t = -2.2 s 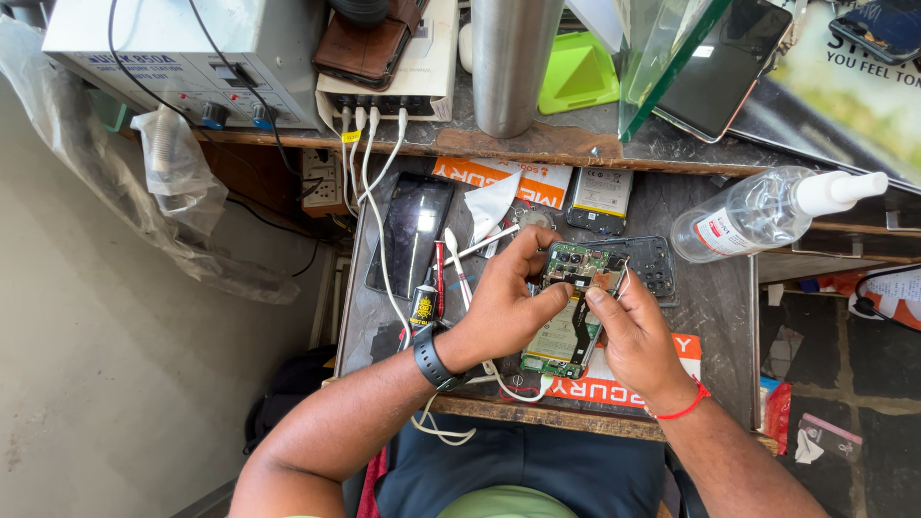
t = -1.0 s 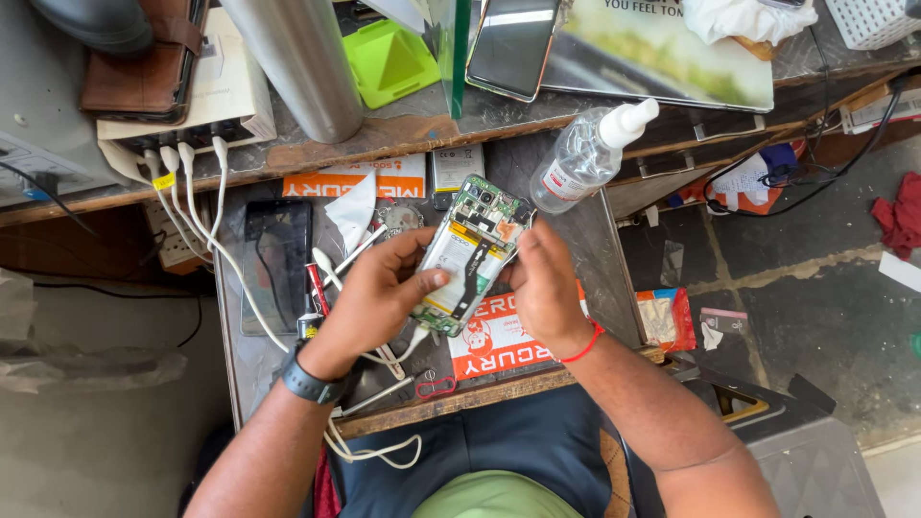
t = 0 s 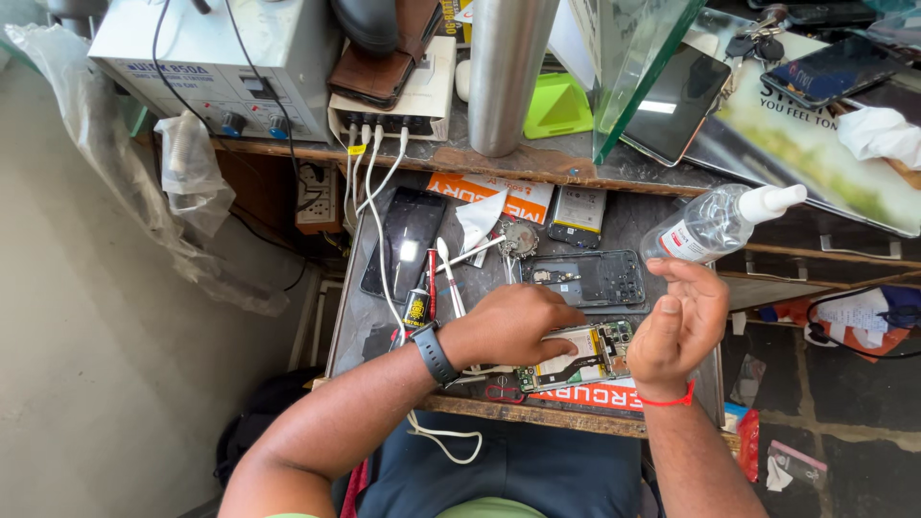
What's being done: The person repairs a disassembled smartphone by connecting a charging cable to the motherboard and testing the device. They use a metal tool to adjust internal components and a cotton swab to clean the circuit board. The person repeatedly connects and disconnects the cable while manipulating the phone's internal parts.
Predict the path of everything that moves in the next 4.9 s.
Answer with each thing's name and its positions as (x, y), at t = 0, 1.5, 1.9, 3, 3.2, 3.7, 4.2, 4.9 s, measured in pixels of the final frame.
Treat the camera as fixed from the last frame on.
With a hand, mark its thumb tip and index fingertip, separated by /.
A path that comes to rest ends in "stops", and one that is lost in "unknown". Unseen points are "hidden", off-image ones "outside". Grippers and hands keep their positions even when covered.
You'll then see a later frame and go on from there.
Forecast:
left hand: (571, 353)/(579, 323) (566, 330)/(562, 316) (535, 318)/(537, 311) (545, 329)/(540, 310) (545, 321)/(544, 307) (551, 321)/(544, 313) (557, 324)/(549, 314) (552, 301)/(541, 292)
right hand: (671, 297)/(679, 264) (707, 283)/(692, 269) (630, 305)/(632, 296) (633, 321)/(636, 313) (631, 320)/(633, 312) (631, 317)/(634, 311) (633, 316)/(635, 310) (633, 324)/(632, 317)

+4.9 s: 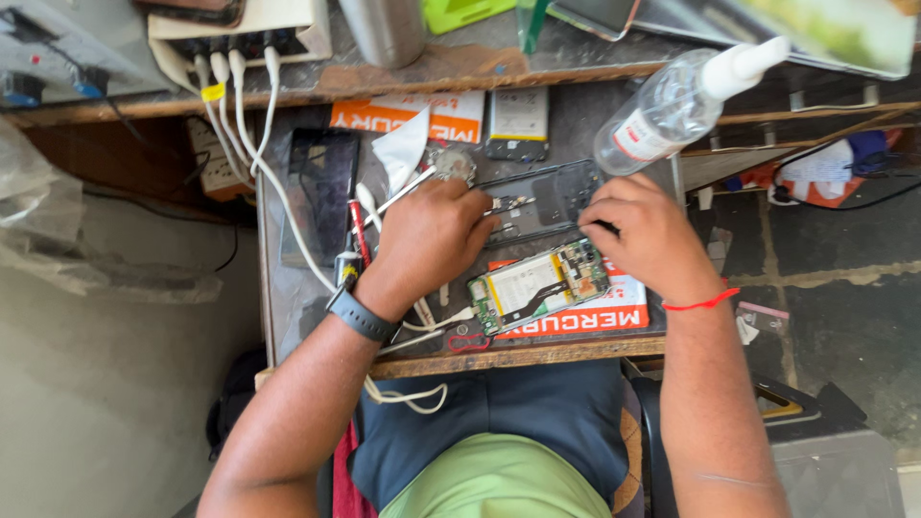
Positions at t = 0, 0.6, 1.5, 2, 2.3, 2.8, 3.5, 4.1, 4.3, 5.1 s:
white charging cable: (321, 276) (321, 276) (337, 306) (340, 303) (341, 304) (352, 332) stops
perforated metal tweezers: hidden (451, 251) (451, 251) (451, 251) (451, 251) (451, 251) (451, 251) (451, 251) (456, 254) (385, 241)
thin white flat tool: (401, 193) (401, 193) (401, 193) (401, 193) (401, 193) hidden hidden (446, 214) (437, 211) (428, 250)
left hand: (495, 224)/(481, 215) (440, 297)/(434, 294) (449, 343)/(454, 336) (447, 341)/(449, 336) (443, 343)/(443, 338) (441, 212)/(430, 215) (405, 187)/(394, 191) (462, 225)/(426, 237) (452, 223)/(424, 236) (387, 196)/(367, 215)

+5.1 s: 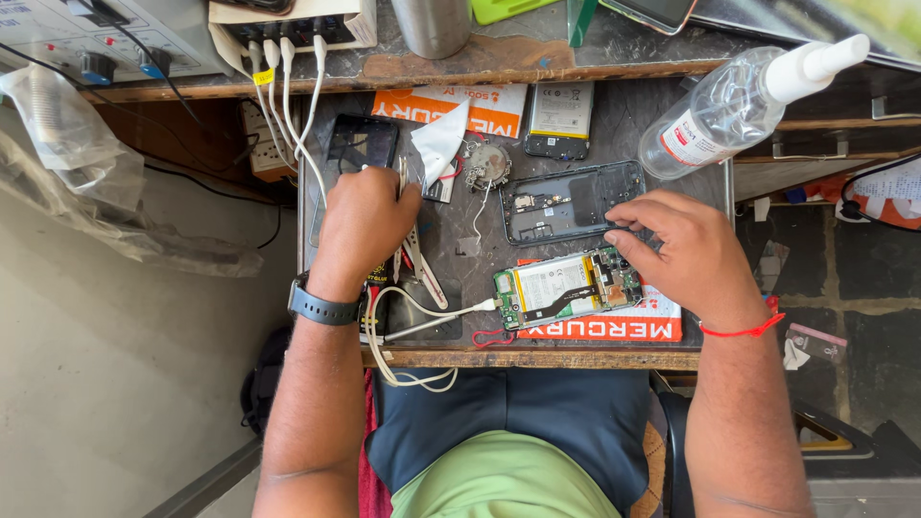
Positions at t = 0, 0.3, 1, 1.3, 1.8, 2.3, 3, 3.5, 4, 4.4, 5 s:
perforated metal tweezers: (410, 230) (421, 210) stops
white-handled brush: (419, 266) (403, 251) (419, 265) (419, 267) (376, 235) stops
red screwdriver: (406, 229) (406, 229) (405, 269) (393, 260) (378, 248) stops
left hand: (415, 186)/(395, 203) (409, 199)/(403, 203) (395, 233)/(394, 228) (408, 232)/(404, 229) (473, 170)/(471, 164) (479, 178)/(472, 173) (515, 306)/(527, 260) (509, 304)/(514, 264) (508, 288)/(502, 267) (512, 315)/(519, 262) (520, 318)/(522, 264)
right hand: (611, 237)/(614, 215) (611, 237)/(614, 215) (612, 237)/(614, 215) (612, 237)/(612, 214) (606, 240)/(608, 220) (609, 235)/(612, 215) (617, 320)/(607, 288) (601, 331)/(600, 292) (598, 324)/(603, 289) stops

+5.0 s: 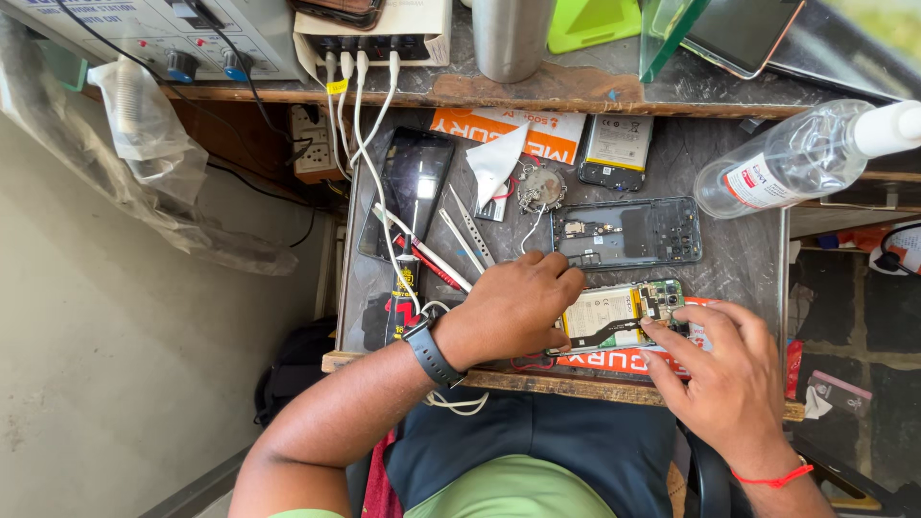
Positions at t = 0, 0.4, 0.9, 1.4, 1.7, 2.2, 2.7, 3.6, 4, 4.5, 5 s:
opened smartphone with exposed circuit board: (613, 317) (613, 316) (614, 317) (616, 316) (621, 317) (631, 329) (640, 347) (622, 355) (622, 382) (616, 387) (622, 391)
left hand: (562, 345)/(569, 291) (563, 347)/(570, 293) (563, 345)/(572, 292) (564, 340)/(576, 288) (561, 334)/(594, 284) (575, 334)/(615, 297) (583, 367)/(632, 330) (552, 361)/(597, 322) (565, 382)/(603, 367) (561, 388)/(597, 375) (565, 391)/(598, 374)
right hand: (648, 354)/(651, 326) (646, 354)/(651, 324) (646, 355)/(651, 325) (649, 354)/(655, 325) (664, 336)/(698, 284) (662, 344)/(692, 300) (658, 357)/(691, 332) (660, 363)/(694, 348) (664, 378)/(706, 407) (656, 383)/(701, 413) (676, 379)/(708, 413)

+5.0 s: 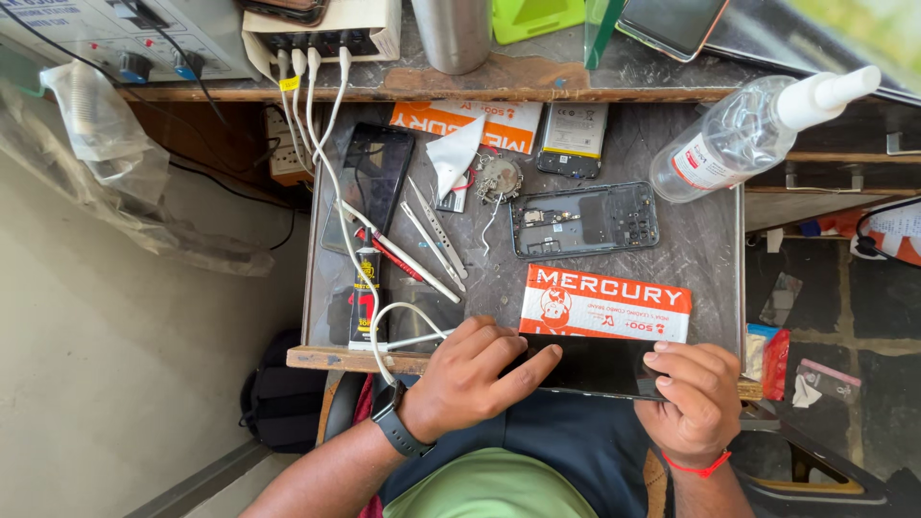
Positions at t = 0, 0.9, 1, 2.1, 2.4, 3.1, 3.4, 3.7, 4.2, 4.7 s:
right hand: (642, 352)/(669, 382) (632, 359)/(671, 386) (629, 362)/(673, 387) stops

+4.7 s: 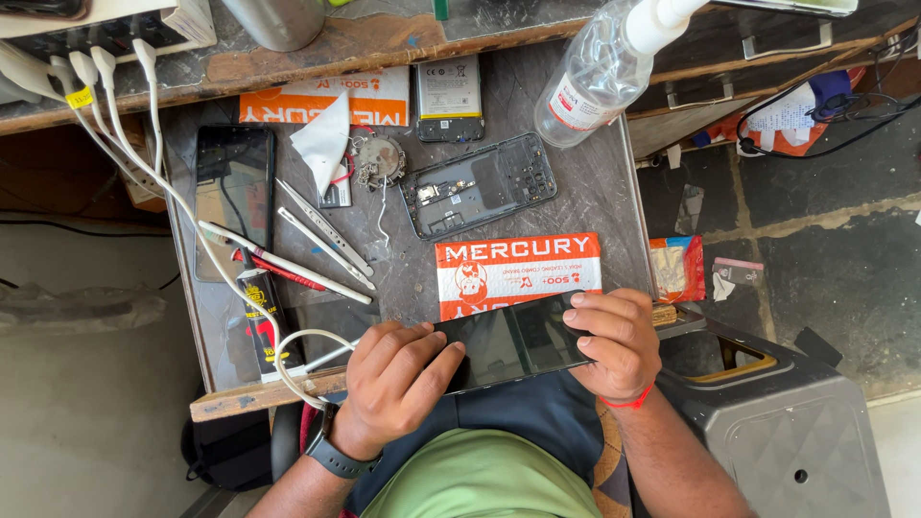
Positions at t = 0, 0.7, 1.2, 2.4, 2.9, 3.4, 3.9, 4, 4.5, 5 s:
opened smartphone with exposed circuit board: (508, 342) (513, 334) (527, 289) (522, 276) (515, 286) (515, 285) (518, 286) (518, 286) (519, 290) (517, 295)
left hand: (450, 357)/(458, 342) (449, 346)/(459, 335) (463, 319)/(499, 249) (468, 249)/(481, 253) (479, 266)/(485, 274) (479, 265)/(485, 273) (482, 267)/(488, 275) (483, 269)/(488, 277) (486, 275)/(493, 277) (488, 283)/(490, 288)
right hand: (543, 334)/(589, 341) (565, 311)/(597, 318) (571, 302)/(619, 246) (547, 232)/(532, 225) (533, 249)/(522, 233) (534, 250)/(524, 232) (535, 251)/(528, 235) (535, 251)/(527, 236) (542, 262)/(534, 235) (521, 265)/(525, 242)

